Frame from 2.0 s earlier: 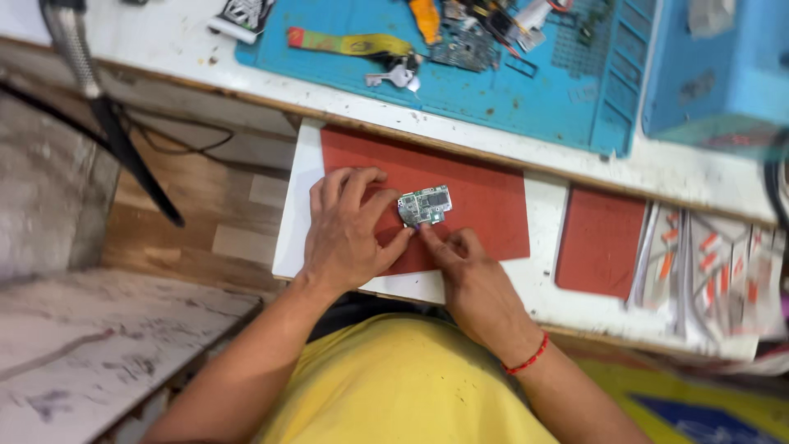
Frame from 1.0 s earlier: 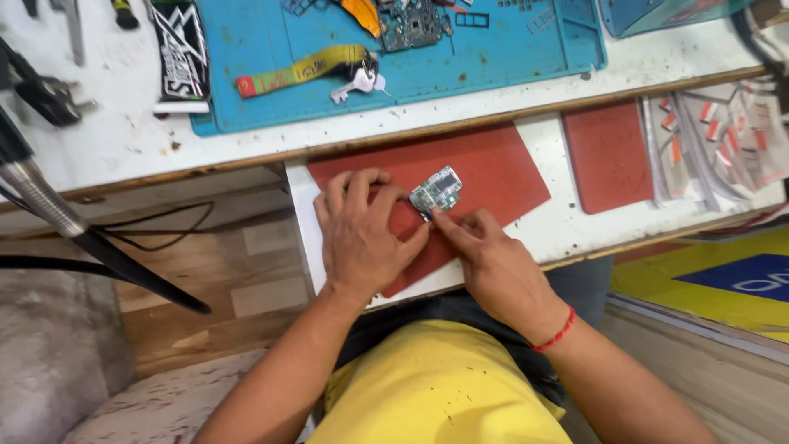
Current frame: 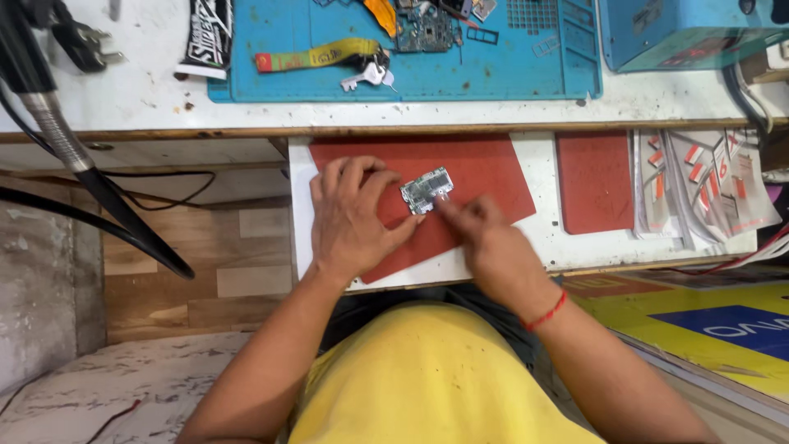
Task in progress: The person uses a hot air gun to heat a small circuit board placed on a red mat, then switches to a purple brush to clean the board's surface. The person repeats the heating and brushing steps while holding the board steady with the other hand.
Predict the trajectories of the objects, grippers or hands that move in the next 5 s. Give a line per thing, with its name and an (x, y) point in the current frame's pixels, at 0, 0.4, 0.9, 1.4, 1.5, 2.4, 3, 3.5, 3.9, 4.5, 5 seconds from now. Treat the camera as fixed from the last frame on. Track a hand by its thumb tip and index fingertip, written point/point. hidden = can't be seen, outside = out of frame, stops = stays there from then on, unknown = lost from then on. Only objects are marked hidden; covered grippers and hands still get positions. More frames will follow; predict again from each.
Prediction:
purple and teal toothbrush: (440, 202) (441, 196) (443, 194) (446, 163) (446, 161) (443, 201) (447, 182) (414, 256) (405, 245) (392, 194) (398, 200)
left hand: (416, 218)/(395, 179) (417, 214)/(398, 184) (420, 212)/(401, 182) (417, 215)/(397, 186) (416, 215)/(398, 185) (418, 209)/(395, 161) (428, 215)/(410, 187) (424, 223)/(437, 258) (400, 247)/(413, 226) (373, 217)/(387, 193) (378, 236)/(395, 208)
right hand: (472, 227)/(443, 190) (474, 226)/(445, 191) (479, 226)/(449, 186) (474, 201)/(448, 167) (468, 213)/(440, 177) (465, 224)/(437, 189) (472, 218)/(452, 180) (458, 227)/(453, 181) (455, 219)/(441, 190) (452, 202)/(441, 166) (450, 201)/(440, 166)

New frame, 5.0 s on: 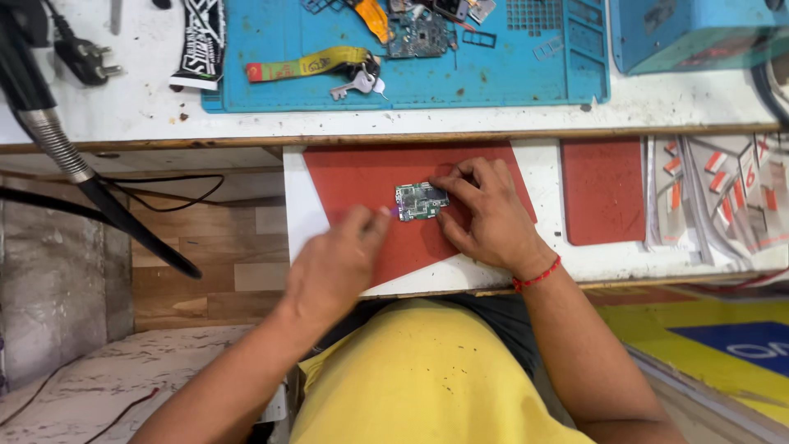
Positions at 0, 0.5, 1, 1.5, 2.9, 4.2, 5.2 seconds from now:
purple and teal toothbrush: (386, 212) (435, 97) (430, 109) (418, 173) (517, 34) stops
black hot air gun with hose: (20, 64) (20, 64) (20, 64) (15, 43) (366, 207) (321, 212) (345, 227)
left hand: (366, 246)/(386, 219) (416, 120)/(436, 88) (321, 133)/(295, 112) (52, 64)/outside (345, 314)/(322, 308) (364, 198)/(374, 188) (378, 207)/(384, 195)
right hand: (443, 216)/(433, 180) (447, 218)/(437, 184) (447, 223)/(438, 183) (442, 163)/(439, 137) (394, 216)/(404, 171) (459, 204)/(453, 173) (456, 203)/(454, 171)

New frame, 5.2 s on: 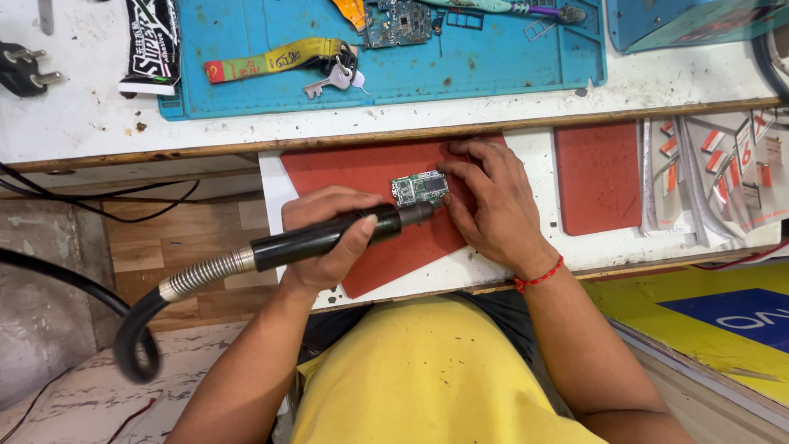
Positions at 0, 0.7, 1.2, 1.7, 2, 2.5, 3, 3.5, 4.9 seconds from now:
small green circuit board: (419, 189) (419, 194) (419, 196) (419, 189) (422, 189) (416, 195) (426, 195) (425, 191) (441, 196)
black hot air gun with hose: (330, 236) (326, 232) (323, 230) (323, 235) (319, 226) (327, 236) (318, 227) (318, 226) (324, 206)
left hand: (365, 209)/(371, 195) (367, 210)/(366, 191) (369, 212)/(366, 190) (362, 207)/(365, 189) (364, 208)/(366, 191) (371, 214)/(373, 194) (363, 210)/(366, 192) (358, 200)/(364, 188) (369, 185)/(374, 174)
right hand: (448, 195)/(444, 163) (450, 194)/(441, 167) (448, 198)/(439, 169) (448, 195)/(442, 165) (451, 194)/(445, 164) (447, 201)/(439, 174) (453, 196)/(448, 168) (455, 200)/(451, 167) (467, 203)/(455, 174)

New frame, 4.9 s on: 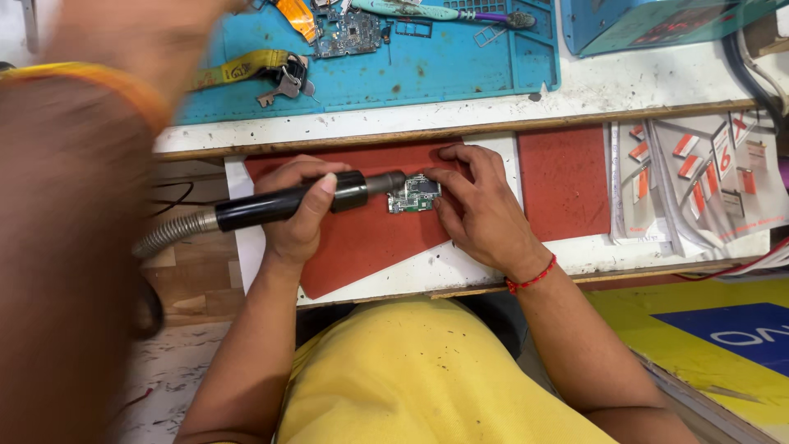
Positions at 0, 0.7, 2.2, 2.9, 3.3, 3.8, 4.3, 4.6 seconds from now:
small green circuit board: (414, 194) (413, 187) (396, 185) (397, 193) (397, 194) (394, 193) (396, 195) (397, 200)
black hot air gun with hose: (293, 202) (295, 203) (289, 235) (282, 223) (279, 221) (283, 226) (276, 213) (266, 207)
left hand: (336, 182)/(344, 172) (335, 183)/(346, 176) (320, 207)/(329, 195) (323, 202)/(332, 190) (318, 200)/(327, 189) (322, 202)/(329, 190) (315, 191)/(327, 184) (305, 192)/(323, 184)
right hand: (441, 200)/(427, 171) (440, 199)/(433, 163) (424, 194)/(417, 164) (425, 193)/(413, 160) (425, 195)/(412, 165) (424, 196)/(411, 166) (426, 199)/(414, 168) (427, 203)/(415, 173)

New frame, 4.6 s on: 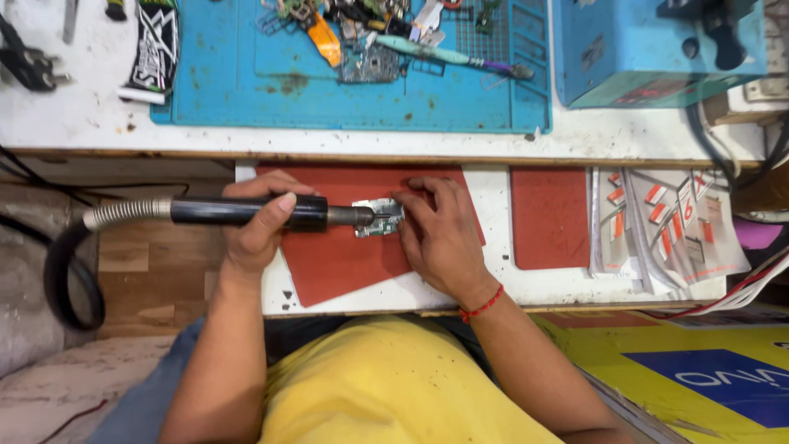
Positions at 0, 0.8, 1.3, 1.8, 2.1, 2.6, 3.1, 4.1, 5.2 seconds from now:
black hot air gun with hose: (250, 212) (247, 206) (254, 225) (258, 243) (249, 232) (256, 235) (256, 237) (262, 238) (264, 239)
left hand: (291, 201)/(308, 195) (288, 201)/(304, 192) (291, 204)/(304, 196) (296, 223)/(306, 212) (288, 210)/(302, 202) (295, 217)/(306, 205) (293, 213)/(304, 203) (300, 221)/(310, 209) (305, 222)/(313, 212)

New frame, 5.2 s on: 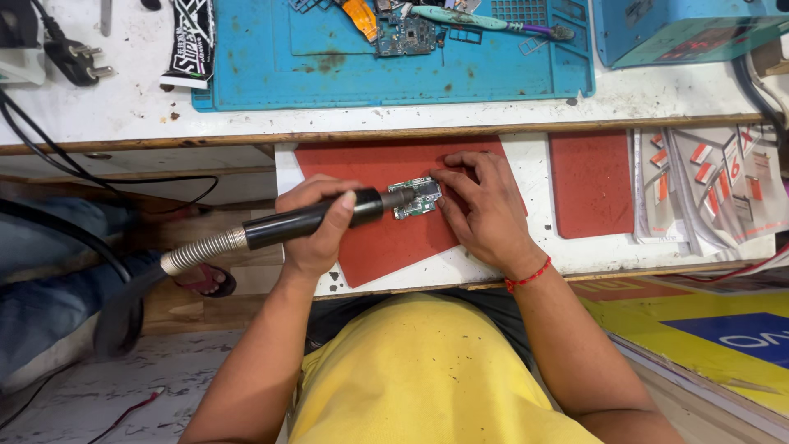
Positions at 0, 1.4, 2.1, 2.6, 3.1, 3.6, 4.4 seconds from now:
black hot air gun with hose: (313, 220) (302, 202) (291, 180) (295, 175) (306, 217) (298, 221) (321, 235)
left hand: (353, 200)/(358, 192) (344, 185)/(348, 173) (337, 178)/(346, 172) (336, 176)/(347, 166) (347, 195)/(347, 182) (336, 202)/(344, 189) (355, 208)/(361, 198)

